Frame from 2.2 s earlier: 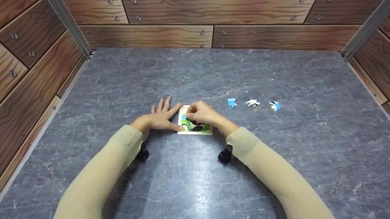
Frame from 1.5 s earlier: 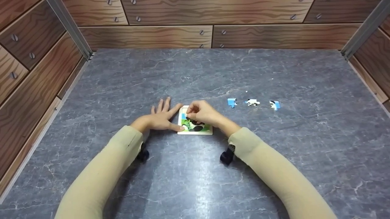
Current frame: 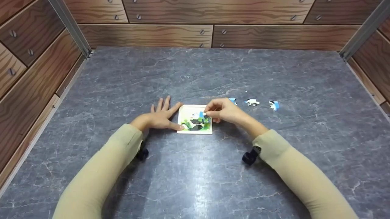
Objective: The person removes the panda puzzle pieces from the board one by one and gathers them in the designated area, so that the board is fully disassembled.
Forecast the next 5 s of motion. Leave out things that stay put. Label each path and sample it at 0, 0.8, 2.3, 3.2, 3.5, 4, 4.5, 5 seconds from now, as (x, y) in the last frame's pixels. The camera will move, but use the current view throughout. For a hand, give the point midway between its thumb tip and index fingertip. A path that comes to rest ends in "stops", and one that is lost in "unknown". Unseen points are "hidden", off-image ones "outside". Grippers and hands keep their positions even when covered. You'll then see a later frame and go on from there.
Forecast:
blue and green puzzle piece: (204, 117) (230, 117) (234, 120) stops
right hand: (211, 117) (235, 117) (235, 118) (209, 122) (204, 119) (201, 115) stops

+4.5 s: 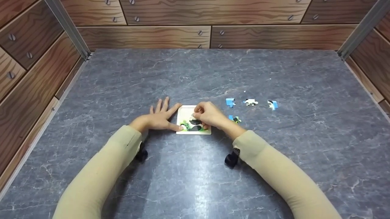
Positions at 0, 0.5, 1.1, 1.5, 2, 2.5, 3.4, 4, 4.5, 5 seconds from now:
black and white puzzle piece: (194, 119) (194, 120) (194, 119) (194, 119) (193, 120) (193, 120) (194, 121) (194, 120) (203, 117) (224, 116)
right hand: (200, 117) (199, 118) (199, 118) (199, 117) (197, 120) (198, 124) (198, 126) (201, 120) (212, 118) (231, 117)

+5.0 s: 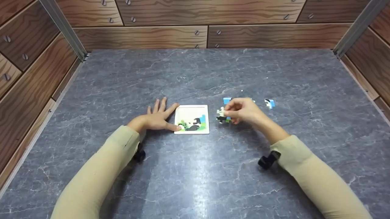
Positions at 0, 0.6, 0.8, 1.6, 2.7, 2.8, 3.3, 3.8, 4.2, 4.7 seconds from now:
black and white puzzle piece: (222, 115) (242, 115) (248, 117) (252, 116) stops
right hand: (229, 116) (249, 116) (255, 117) (259, 116) (217, 118) (214, 118) (210, 119) (208, 122) stops

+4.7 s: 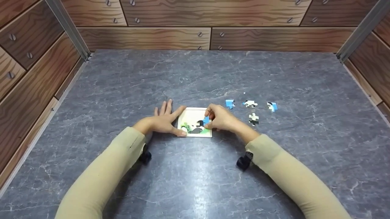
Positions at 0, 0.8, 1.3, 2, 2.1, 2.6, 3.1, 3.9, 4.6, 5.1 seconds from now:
blue and black puzzle piece: (204, 121) (204, 121) (203, 121) (203, 122) (203, 121) (203, 122) (210, 118) (239, 115) (274, 117) (278, 121)
right hand: (211, 125) (212, 122) (211, 122) (210, 122) (209, 122) (212, 122) (219, 118) (248, 116) (281, 117) (284, 119)

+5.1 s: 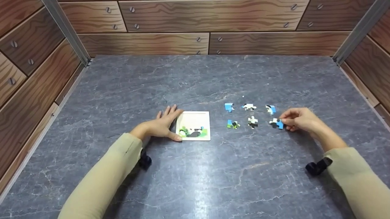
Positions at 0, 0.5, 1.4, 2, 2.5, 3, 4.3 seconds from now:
right hand: (283, 122) (284, 120) (257, 121) (235, 123) (219, 125) (206, 124) (190, 130)

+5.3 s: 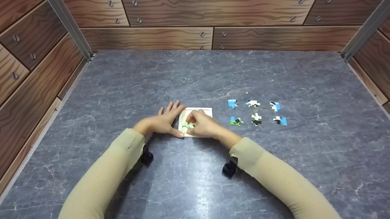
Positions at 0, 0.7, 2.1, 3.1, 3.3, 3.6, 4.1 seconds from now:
green and white corner puzzle piece: (186, 128) (187, 128) (187, 128) (209, 130) (221, 132) (234, 136) (239, 141)
right hand: (195, 130) (193, 131) (195, 126) (217, 127) (228, 129) (239, 133) (242, 137)

